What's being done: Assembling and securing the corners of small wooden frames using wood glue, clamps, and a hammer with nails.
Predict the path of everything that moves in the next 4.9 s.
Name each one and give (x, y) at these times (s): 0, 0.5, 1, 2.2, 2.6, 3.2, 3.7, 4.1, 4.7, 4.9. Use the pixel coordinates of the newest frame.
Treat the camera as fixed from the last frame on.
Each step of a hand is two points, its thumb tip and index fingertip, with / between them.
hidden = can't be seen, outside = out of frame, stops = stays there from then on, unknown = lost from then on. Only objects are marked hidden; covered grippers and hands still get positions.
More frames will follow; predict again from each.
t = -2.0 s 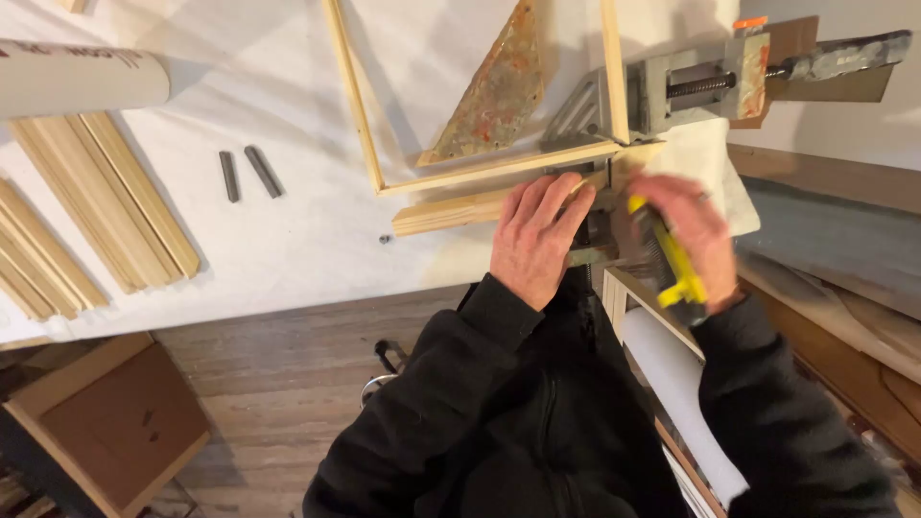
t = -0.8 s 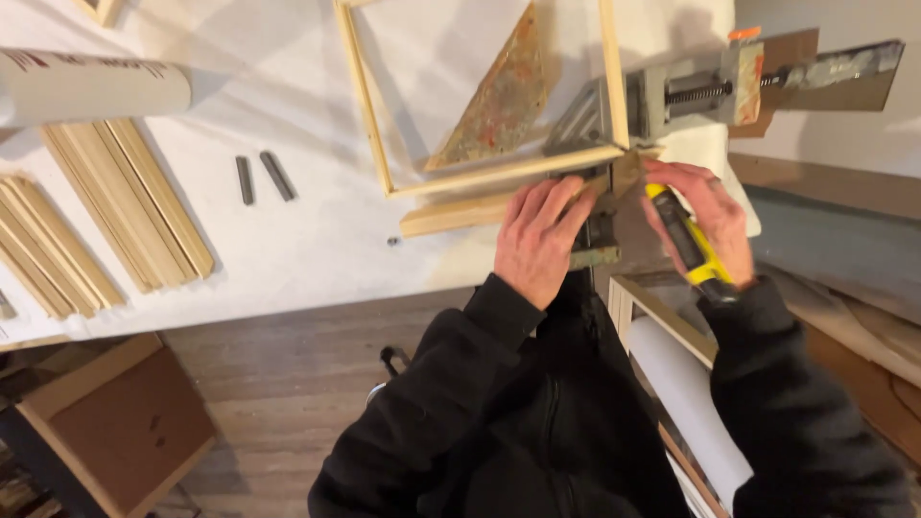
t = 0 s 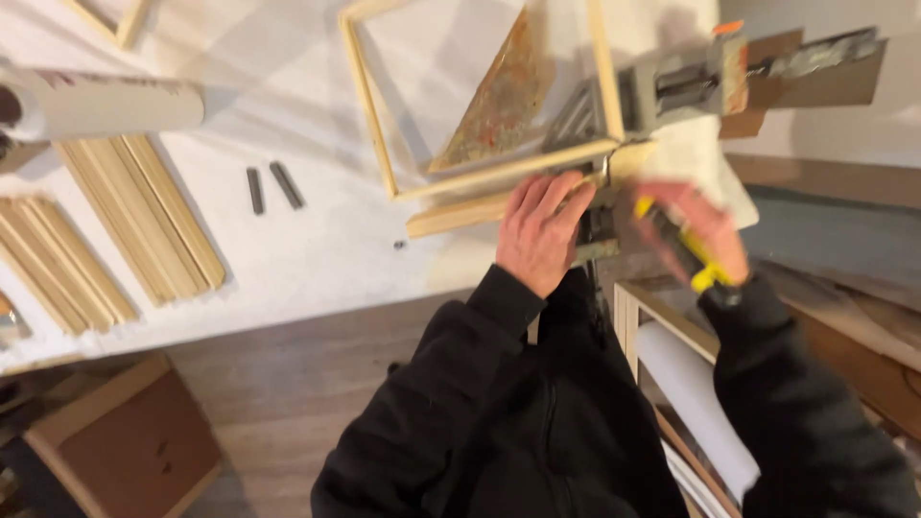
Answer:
yellow and black utility knife: (679, 246) (802, 283) (762, 298) hidden hidden hidden hidden (265, 48) stops
rectangular wooden frame: (485, 83) (485, 83) (485, 83) (485, 83) (485, 83) (485, 83) (485, 83) (485, 83) (502, 88) (502, 98)
left hand: (571, 218)/(589, 186) (657, 297)/(653, 250) (621, 414)/(624, 398) (293, 471)/(299, 456) outside outside (348, 466)/(347, 463) (388, 171)/(361, 146) (396, 162)/(388, 138) (401, 165)/(393, 141)
right hand: (658, 217)/(662, 191) (781, 297)/(762, 268) (728, 394)/(707, 356) unknown

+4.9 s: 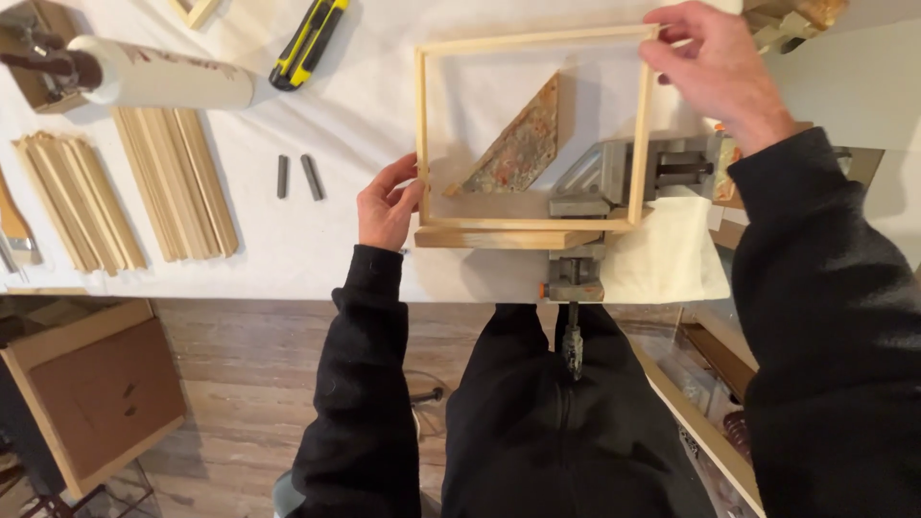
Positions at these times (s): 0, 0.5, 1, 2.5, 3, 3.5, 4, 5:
rectangular wooden frame: (531, 131) (528, 129) (525, 131) (543, 123) (525, 134) (516, 139) (510, 125) (515, 126)
rusty triangular plate: (521, 147) (521, 147) (542, 138) (600, 178) (578, 186) (566, 193) (567, 180) (583, 166)
mitred wooden strip: (508, 237) (508, 237) (508, 237) (511, 235) (512, 235) (504, 235) (516, 232) (534, 232)
left hand: (419, 179)/(416, 153) (427, 180)/(414, 156) (523, 143)/(531, 107) (541, 234)/(533, 169) (469, 239)/(489, 213) (466, 243)/(487, 213) (484, 253)/(507, 235) (465, 211)/(490, 203)
right hand: (645, 44)/(650, 18) (635, 57)/(646, 26) (647, 46)/(652, 26) (622, 152)/(614, 109) (606, 226)/(542, 185) (596, 225)/(533, 185) (598, 208)/(578, 185) (600, 236)/(583, 197)

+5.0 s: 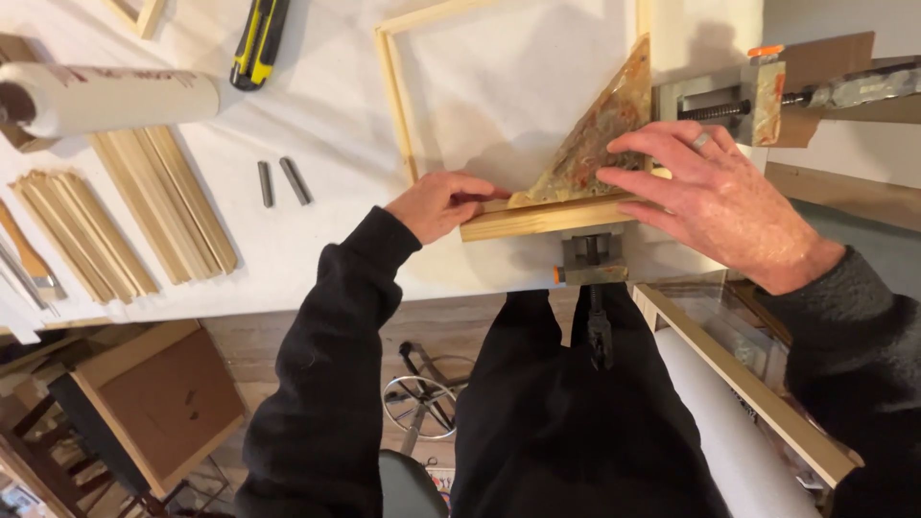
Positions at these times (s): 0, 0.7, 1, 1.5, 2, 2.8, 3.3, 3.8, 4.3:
mitred wooden strip: (558, 217) (560, 220) (586, 216) (587, 218) (591, 217) (586, 214) (582, 220) (572, 226) (574, 212)
grey metal screw clamp: (593, 259) (593, 259) (593, 259) (595, 270) (600, 267) (596, 263) (593, 266) (607, 274) (607, 274)
left hand: (480, 207)/(506, 194) (575, 244)/(603, 215) (577, 240)/(605, 217) (580, 238)/(607, 217) (582, 238)/(609, 217) (583, 236)/(605, 216) (580, 242)/(603, 221) (624, 249)/(638, 214) (637, 233)/(655, 171)
right hand: (629, 217)/(604, 177) (635, 221)/(615, 176) (597, 349)/(624, 316) (618, 349)/(600, 337) (613, 354)/(617, 330) (612, 344)/(598, 335) (622, 343)/(582, 344) (726, 188)/(707, 167) outside

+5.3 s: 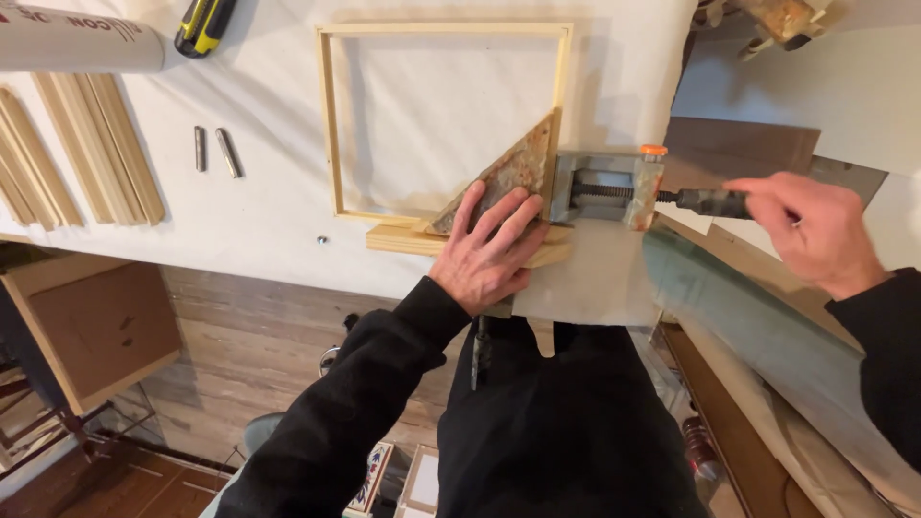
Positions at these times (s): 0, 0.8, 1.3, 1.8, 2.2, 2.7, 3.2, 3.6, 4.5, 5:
rusty triangular plate: (515, 176) (515, 177) (513, 175) (508, 176) (507, 172) (530, 162) (503, 160) (502, 153) (506, 146) (467, 182)
mitred wooden strip: (468, 243) (466, 247) (464, 248) (462, 246) (463, 240) (536, 252) (517, 249) (514, 249) (516, 241) (451, 236)
grey metal screw clamp: (494, 304) (494, 304) (494, 304) (494, 304) (494, 304) (488, 294) (474, 297) (474, 292) (453, 280) (449, 272)
grey metal screw clamp: (609, 189) (608, 194) (607, 193) (600, 189) (599, 186) (576, 179) stops
left hand: (524, 272)/(544, 225) (517, 272)/(538, 229) (515, 273)/(536, 230) (516, 274)/(536, 230) (517, 271)/(532, 228) (514, 268)/(529, 226) (500, 264)/(511, 224) (494, 257)/(503, 217) (491, 236)/(516, 204) (381, 212)/(407, 190)
right hand: (751, 203)/(743, 204) (725, 214)/(728, 189) (733, 201)/(717, 203) (679, 203)/(712, 202) (680, 214)/(708, 207) (498, 347)/(462, 355) (464, 347)/(480, 359) (465, 362)/(472, 355) (430, 271)/(494, 262) (432, 268)/(494, 244)

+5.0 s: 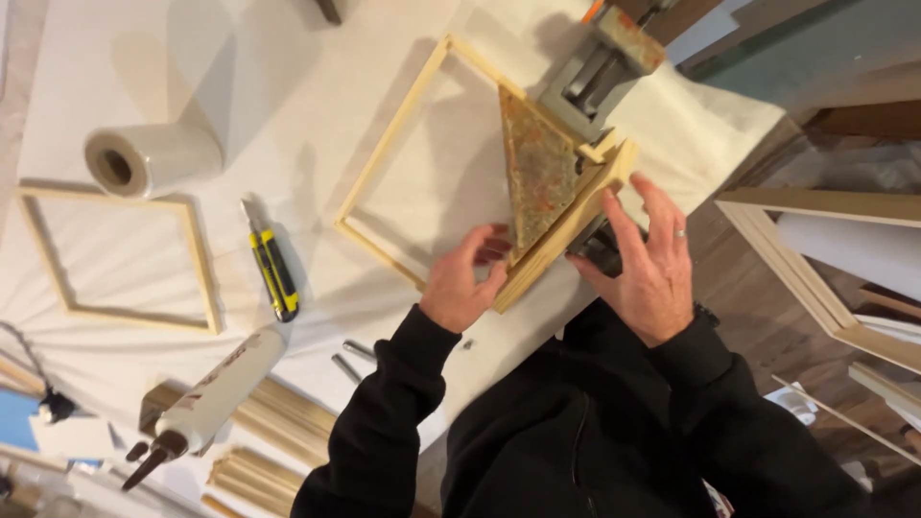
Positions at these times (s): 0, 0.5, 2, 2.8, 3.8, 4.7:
mitred wooden strip: (564, 227) (555, 241) (545, 255) (534, 266) stops
grey metal screw clamp: (597, 248) (599, 245) (609, 245) (619, 246) (606, 270) (604, 265)
left hand: (502, 263)/(502, 231) (500, 271)/(509, 247) (501, 275)/(504, 255) (496, 286)/(498, 266) (492, 289)/(492, 268) (487, 290)/(489, 269)
right hand: (580, 261)/(608, 192) (577, 259)/(598, 204) (590, 260)/(599, 216) (594, 270)/(608, 221) (678, 345)/(694, 309) (627, 217)/(612, 183)

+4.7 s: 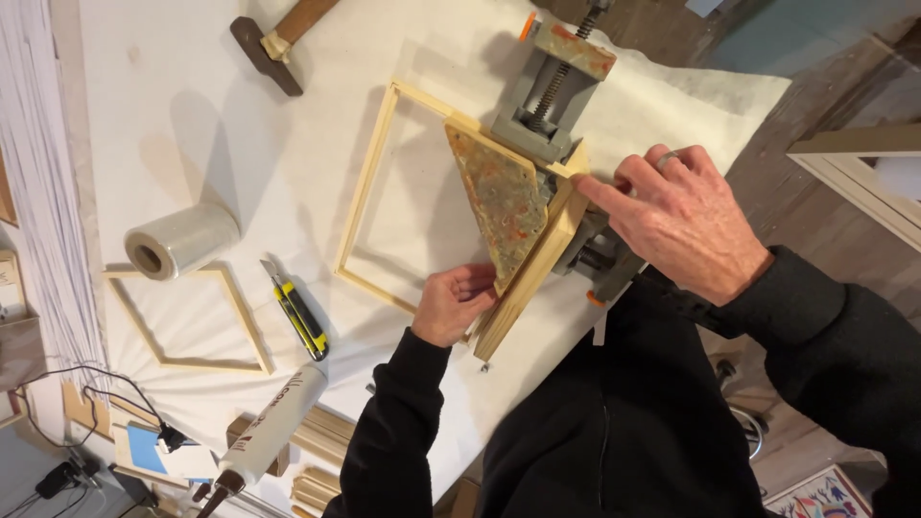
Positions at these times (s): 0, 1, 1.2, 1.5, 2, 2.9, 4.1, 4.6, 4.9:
grey metal screw clamp: (602, 260) (603, 259) (600, 259) (601, 265) (599, 264) (614, 239) hidden hidden hidden
left hand: (496, 293)/(497, 270) (491, 292)/(491, 272) (489, 294)/(490, 272) (488, 294)/(490, 269) (488, 296)/(489, 273) (501, 281)/(507, 258) (633, 216)/(597, 205) (633, 199)/(612, 175) (628, 190)/(612, 167)
right hand: (620, 205)/(597, 172) (705, 322)/(702, 293) (712, 305)/(703, 315) (701, 299)/(681, 335) (706, 304)/(685, 315) (661, 295)/(681, 299) (603, 163)/(628, 160) (598, 163)/(643, 160) (639, 151)/(690, 134)

